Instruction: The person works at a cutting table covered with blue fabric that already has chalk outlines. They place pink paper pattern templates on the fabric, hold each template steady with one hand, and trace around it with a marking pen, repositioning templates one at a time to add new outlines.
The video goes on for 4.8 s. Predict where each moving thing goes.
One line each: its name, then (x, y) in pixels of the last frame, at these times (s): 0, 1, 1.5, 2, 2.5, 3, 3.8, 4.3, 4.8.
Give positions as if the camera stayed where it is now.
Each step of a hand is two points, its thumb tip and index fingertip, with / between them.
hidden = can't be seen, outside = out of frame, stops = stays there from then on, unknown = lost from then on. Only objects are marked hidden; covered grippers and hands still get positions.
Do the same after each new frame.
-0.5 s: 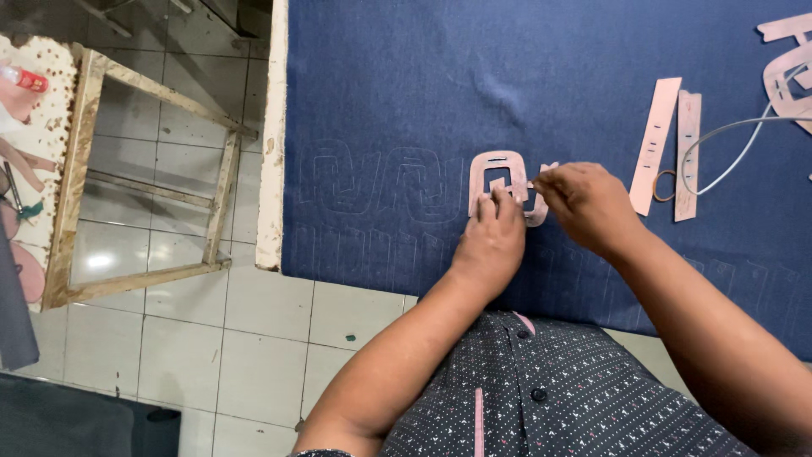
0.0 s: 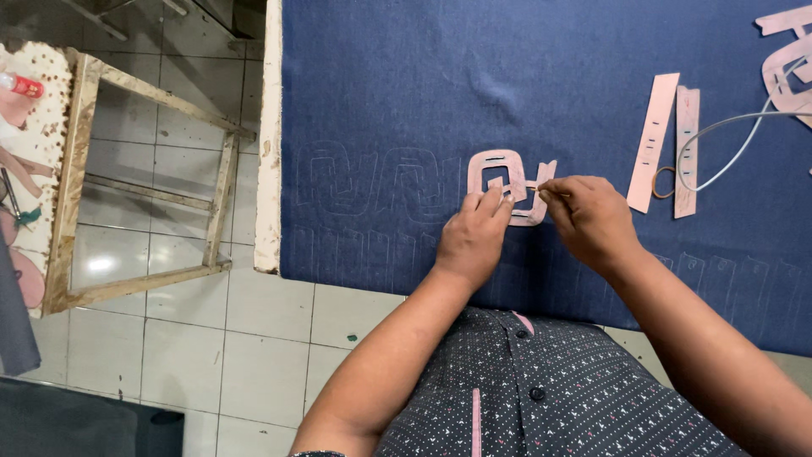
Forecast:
thin marking pen: (539, 188) (521, 205) (522, 179) (493, 170) (493, 200) (486, 215) (499, 173) (512, 188) (522, 213)
left hand: (499, 220)/(510, 197) (474, 208)/(492, 200) (471, 199)/(478, 188) (469, 204)/(472, 199) (467, 206)/(470, 202) (467, 205)/(475, 194) (479, 210)/(480, 185) (479, 211)/(497, 191) (504, 221)/(497, 193)
right hand: (542, 197)/(544, 190) (526, 210)/(527, 203) (522, 181)/(525, 175) (497, 177)/(494, 171) (502, 213)/(499, 206) (493, 223)/(490, 214) (502, 180)/(503, 177) (520, 193)/(522, 187) (532, 218)/(532, 213)

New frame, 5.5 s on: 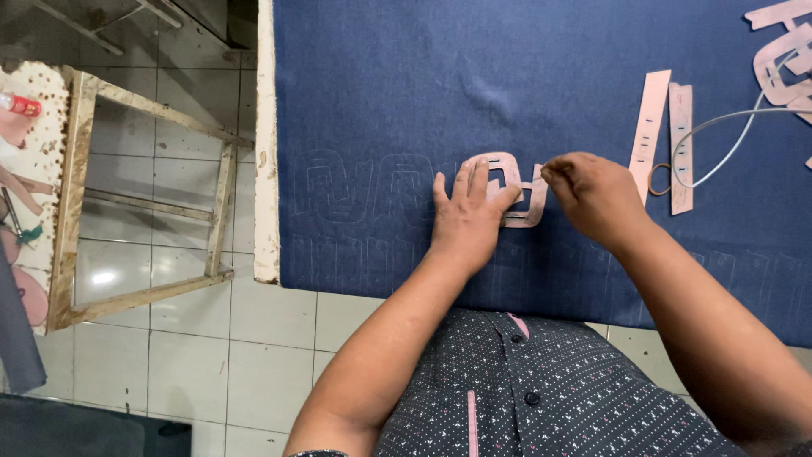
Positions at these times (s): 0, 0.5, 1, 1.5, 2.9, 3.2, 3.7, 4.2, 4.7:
pink interlocking paper template: (505, 190) (505, 189) (505, 190) (504, 190) (507, 191) (506, 191) (500, 190) (502, 187) (572, 205)
thin marking pen: (544, 169) (551, 162) (560, 163) (537, 230) (544, 215) (515, 170) (523, 158) hidden hidden
wide pink paper strip: (650, 137) (650, 137) (650, 137) (650, 137) (650, 137) (650, 137) (650, 137) (741, 117) (762, 116)
notched pink paper strip: (681, 147) (681, 147) (681, 147) (681, 147) (681, 147) (681, 147) (681, 147) (747, 132) (770, 131)
left hand: (497, 210)/(517, 186) (497, 212)/(516, 186) (497, 215)/(517, 186) (498, 222)/(506, 188) (497, 220)/(486, 195) (496, 221)/(488, 191) (494, 220)/(486, 191) (493, 211)/(483, 145) (566, 218)/(571, 225)
right hand: (547, 172)/(551, 167) (555, 165)/(557, 160) (561, 170)/(564, 165) (537, 238)/(540, 230) (538, 219)/(545, 217) (524, 175)/(524, 170) (523, 157)/(524, 155) (684, 166)/(693, 135) (615, 217)/(604, 222)

